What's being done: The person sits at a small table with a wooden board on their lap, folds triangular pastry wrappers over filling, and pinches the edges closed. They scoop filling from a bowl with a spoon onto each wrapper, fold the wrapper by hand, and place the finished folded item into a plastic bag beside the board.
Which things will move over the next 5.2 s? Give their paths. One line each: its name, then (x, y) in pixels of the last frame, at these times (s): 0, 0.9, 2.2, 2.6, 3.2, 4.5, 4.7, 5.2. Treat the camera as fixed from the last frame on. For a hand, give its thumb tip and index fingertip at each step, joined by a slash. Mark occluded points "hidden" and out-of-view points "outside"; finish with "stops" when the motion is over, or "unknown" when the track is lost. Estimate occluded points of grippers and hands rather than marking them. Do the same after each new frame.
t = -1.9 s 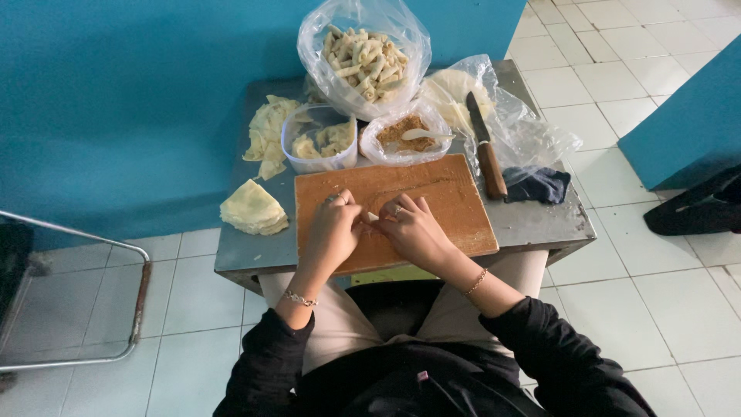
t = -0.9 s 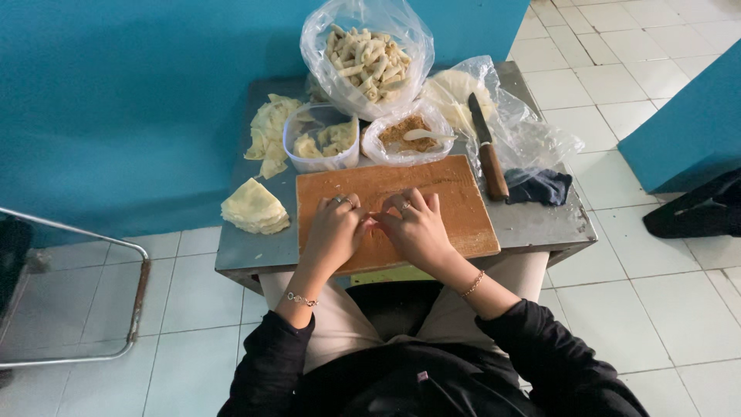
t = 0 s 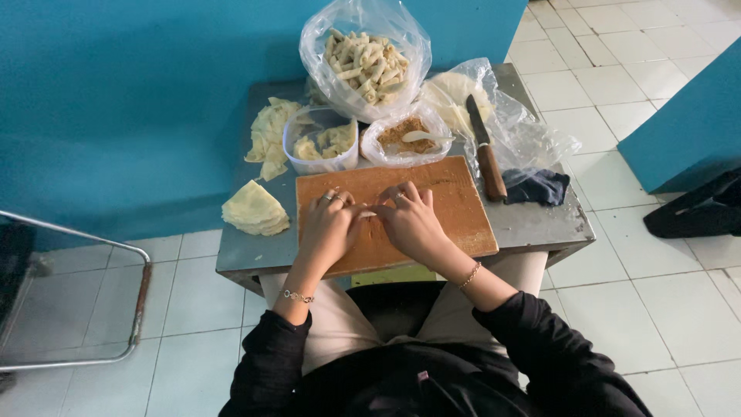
small rolled pastry: (367, 213) (388, 107) hidden hidden hidden hidden hidden hidden
clear plastic bag of rolled pastries: (365, 61) (365, 61) (377, 49) (374, 53) stops
small stack of pastry wrappers: hidden hidden hidden hidden (260, 197) (369, 200) (370, 204) (376, 210)
left hand: (361, 218)/(363, 208) (356, 227)/(352, 226) (353, 228)/(353, 222) (329, 233)/(327, 225) (265, 199)/(258, 195) (351, 215)/(370, 192) (333, 216)/(362, 184) (350, 228)/(371, 195)
right hand: (386, 220)/(371, 211) (394, 116)/(397, 103) (397, 54)/(393, 58) (391, 96)/(389, 82) (421, 248)/(421, 252) (377, 211)/(382, 194) (381, 214)/(390, 190) (381, 229)/(385, 218)

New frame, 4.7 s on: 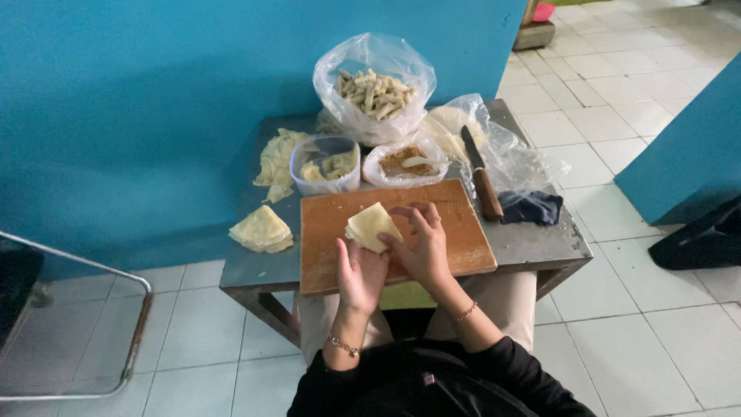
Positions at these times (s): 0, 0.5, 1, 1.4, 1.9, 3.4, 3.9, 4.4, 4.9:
small stack of pastry wrappers: (372, 227) (377, 232) (378, 237) (372, 248) (369, 261) (362, 262) (365, 267) (361, 271) (340, 265)
triangular pastry wrapper: hidden hidden hidden (390, 243) (425, 218) (434, 241) stops
left hand: (336, 238)/(364, 209) (352, 249)/(372, 219) (386, 252)/(374, 220) (362, 250)/(373, 240) (353, 268)/(360, 254) (361, 275)/(358, 245) (369, 273)/(361, 247) (362, 274)/(354, 250) (335, 270)/(312, 249)
right hand: (382, 236)/(391, 213) (382, 250)/(386, 240) (390, 248)/(392, 242) (409, 224)/(404, 228) (456, 208)/(446, 207) (378, 270)/(378, 262) (391, 263)/(383, 264) (418, 239)/(397, 234) (426, 238)/(422, 234)

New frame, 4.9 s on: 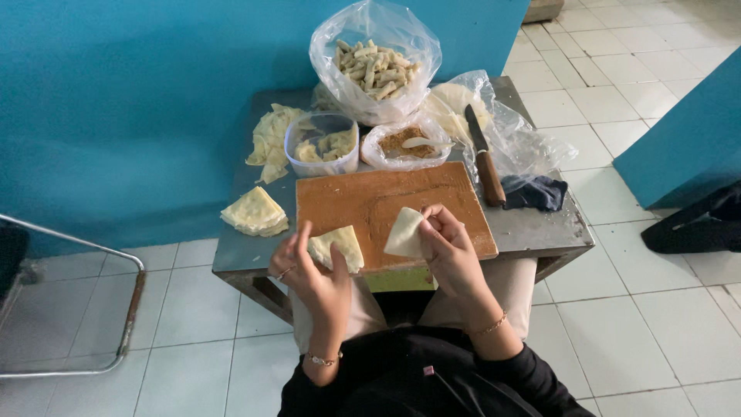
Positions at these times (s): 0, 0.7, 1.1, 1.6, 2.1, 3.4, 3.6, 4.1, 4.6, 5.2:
triangular pastry wrapper: (405, 234) (388, 255) (385, 255) (391, 256) (393, 269) (390, 256) (389, 260) (392, 272) (383, 279) (392, 268)
left hand: (331, 253)/(307, 232) (378, 271)/(372, 245) (379, 269)/(381, 251) (388, 281)/(381, 255) (383, 278)/(383, 273) (384, 271)/(378, 266) (379, 271)/(375, 264) (392, 280)/(381, 272) (371, 267)/(366, 266) (388, 278)/(382, 276)
right hand: (425, 221)/(421, 218) (405, 260)/(393, 252) (399, 266)/(394, 254) (401, 268)/(398, 268) (395, 281)/(395, 274) (397, 274)/(395, 266) (394, 280)/(393, 272) (401, 278)/(399, 270) (396, 280)/(396, 269) (398, 284)/(398, 278)

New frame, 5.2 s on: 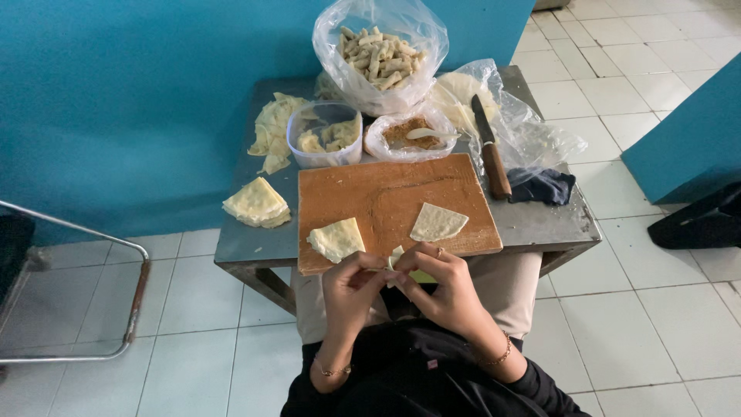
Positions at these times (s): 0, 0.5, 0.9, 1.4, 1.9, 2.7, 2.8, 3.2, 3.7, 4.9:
triangular pastry wrapper: (395, 261) (385, 266) (386, 263) (388, 258) (382, 261) (394, 275) (395, 271) (394, 271) (391, 258) (488, 160)
left hand: (391, 271)/(385, 268) (373, 259)/(366, 257) (368, 257)/(368, 261) (384, 258)/(359, 243) (370, 258)/(350, 251) (399, 264)/(382, 258) (394, 257)/(377, 265) (379, 258)/(371, 267) (360, 255)/(356, 268) (349, 246)/(337, 261)
right hand: (401, 277)/(401, 271) (397, 277)/(400, 270) (402, 261)/(407, 258) (403, 262)/(404, 256) (412, 255)/(407, 244) (397, 264)/(398, 256) (399, 261)/(398, 254) (396, 265)/(397, 254) (415, 252)/(410, 248) (491, 164)/(493, 151)

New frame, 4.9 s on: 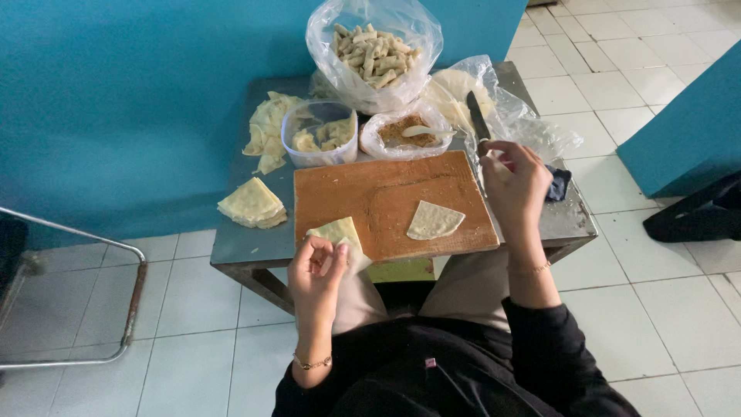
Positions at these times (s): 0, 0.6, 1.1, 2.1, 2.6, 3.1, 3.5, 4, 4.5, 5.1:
small stack of pastry wrappers: (335, 233) (335, 233) (335, 233) (337, 241) (329, 241) (329, 228) (345, 237) (358, 249) (305, 242) (327, 230)
triangular pastry wrapper: (484, 156) (415, 185) (430, 180) stops
triangular pastry wrapper: (352, 257) (357, 258) (386, 195) (363, 194) stops
triangular pastry wrapper: hidden hidden hidden hidden hidden hidden (364, 221) (379, 223) (401, 187) (377, 225)
left hand: (346, 245)/(334, 260) (352, 239)/(342, 248) (391, 173)/(377, 170) (306, 191)/(290, 183) (323, 251)/(311, 259) (343, 238)/(336, 241) (336, 245)/(330, 259) (342, 252)/(340, 265) (292, 254)/(294, 248) (331, 247)/(330, 252)
right hand: (488, 161)/(490, 148) (434, 182)/(442, 175) (451, 176)/(458, 172) (350, 249)/(353, 232) (341, 249)/(342, 246) (346, 232)/(348, 223) (375, 206)/(369, 210) (379, 228)/(378, 223) (396, 203)/(402, 199) (377, 252)/(376, 235)

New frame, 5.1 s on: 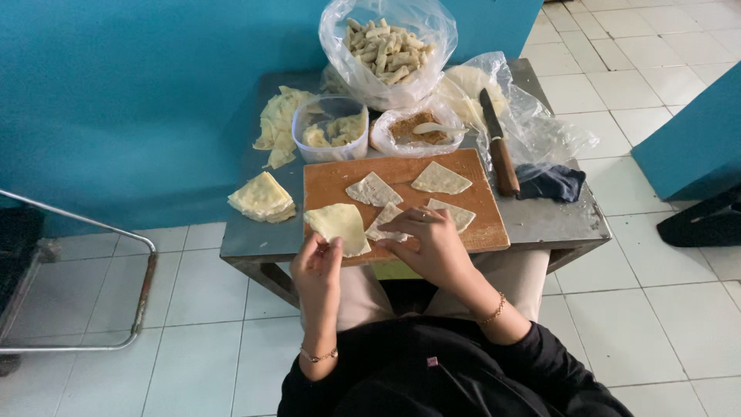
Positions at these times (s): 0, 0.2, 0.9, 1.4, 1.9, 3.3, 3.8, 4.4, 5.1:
small stack of pastry wrappers: (336, 226) (355, 223) (369, 235) (364, 239) (377, 242) (343, 232) (346, 242) (249, 208) (259, 196)
triangular pastry wrapper: hidden hidden hidden hidden hidden (453, 204) (418, 201) (326, 219) (346, 220)
left hand: (339, 243)/(338, 248) (357, 246)/(362, 250) (365, 259)/(366, 260) (339, 248)/(348, 244) (366, 258)/(367, 262) (322, 226)/(327, 230) (342, 242)/(321, 235) (249, 199)/(228, 187) (347, 197)/(344, 185)
right hand: (384, 249)/(384, 232) (371, 253)/(372, 232) (377, 254)/(380, 246) (373, 256)/(374, 240) (375, 267)/(379, 252) (478, 198)/(464, 190) (440, 187)/(433, 184) (321, 236)/(326, 228) (389, 191)/(392, 186)

